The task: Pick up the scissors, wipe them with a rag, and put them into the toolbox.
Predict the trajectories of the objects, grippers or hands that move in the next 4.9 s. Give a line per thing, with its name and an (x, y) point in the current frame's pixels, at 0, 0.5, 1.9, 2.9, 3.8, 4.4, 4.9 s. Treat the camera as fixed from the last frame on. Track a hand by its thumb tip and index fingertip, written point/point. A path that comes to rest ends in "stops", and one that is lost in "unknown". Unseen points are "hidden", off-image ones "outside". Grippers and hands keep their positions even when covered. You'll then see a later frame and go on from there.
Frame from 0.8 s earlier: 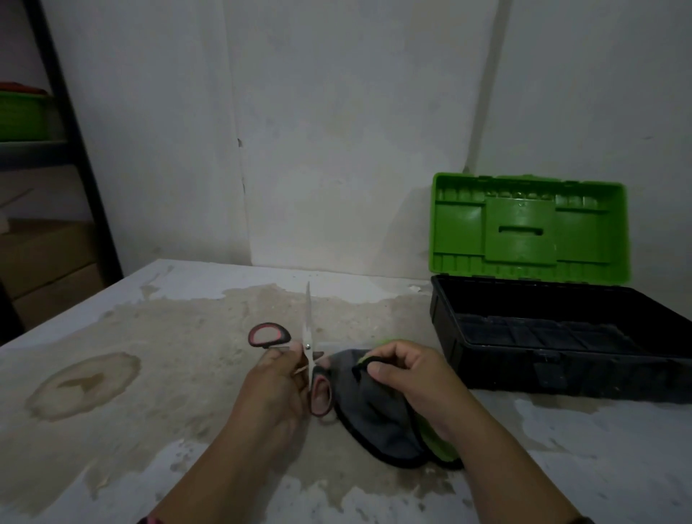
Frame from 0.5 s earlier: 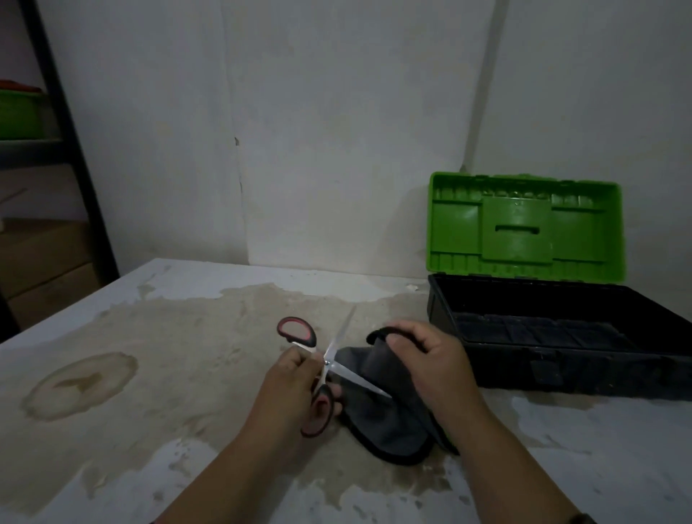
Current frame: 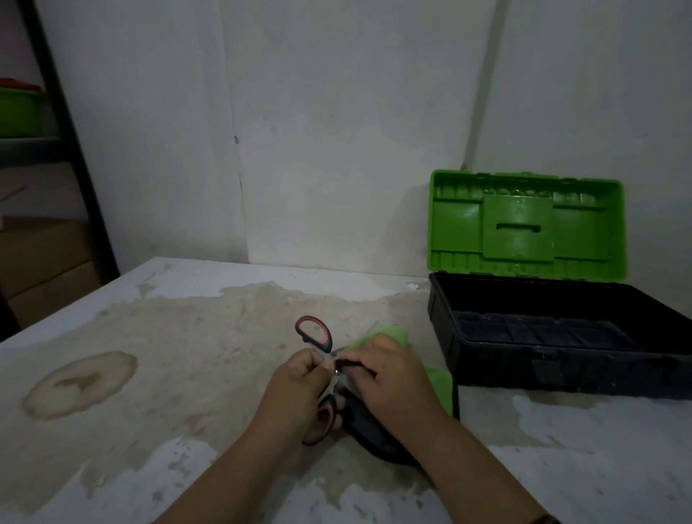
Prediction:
scissors with red and black handles: (333, 373) (342, 375) (346, 376) (286, 342) (340, 327) (372, 306) (374, 316)
green and gray rag: (389, 413) (393, 397) (387, 410) (378, 406) (376, 406) (395, 401) (395, 401)
left hand: (331, 360)/(328, 381) (334, 362)/(331, 382) (340, 361)/(338, 382) (279, 340)/(288, 350) (286, 330)/(298, 327) (333, 335)/(352, 333) (360, 345)/(375, 361)
right hand: (349, 361)/(335, 352) (409, 325)/(404, 316) (353, 360)/(353, 362) (364, 377)/(366, 376) (355, 357)/(358, 373) (381, 339)/(377, 357) (376, 344)/(369, 360)

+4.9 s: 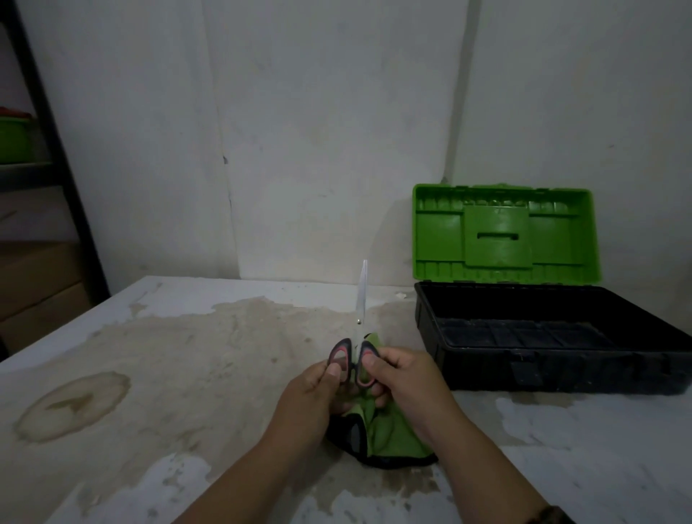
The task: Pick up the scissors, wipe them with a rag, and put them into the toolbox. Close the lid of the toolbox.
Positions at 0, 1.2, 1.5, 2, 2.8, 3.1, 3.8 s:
scissors with red and black handles: (359, 326) (613, 334) hidden hidden hidden (636, 308) hidden
green toolbox lid: (504, 234) (504, 234) (504, 234) (504, 234) (495, 240) (517, 229) (555, 305)
left hand: (347, 355)/(362, 370) (559, 426)/(505, 386) (559, 424)/(508, 387) (537, 304)/(521, 329) (463, 196)/(445, 189) (485, 184)/(462, 177) (531, 319)/(505, 301)
right hand: (362, 353)/(356, 369) (637, 331)/(635, 324) (643, 330)/(639, 326) (555, 296)/(544, 294) (519, 201)/(516, 173) (541, 191)/(541, 174) (606, 328)/(604, 315)

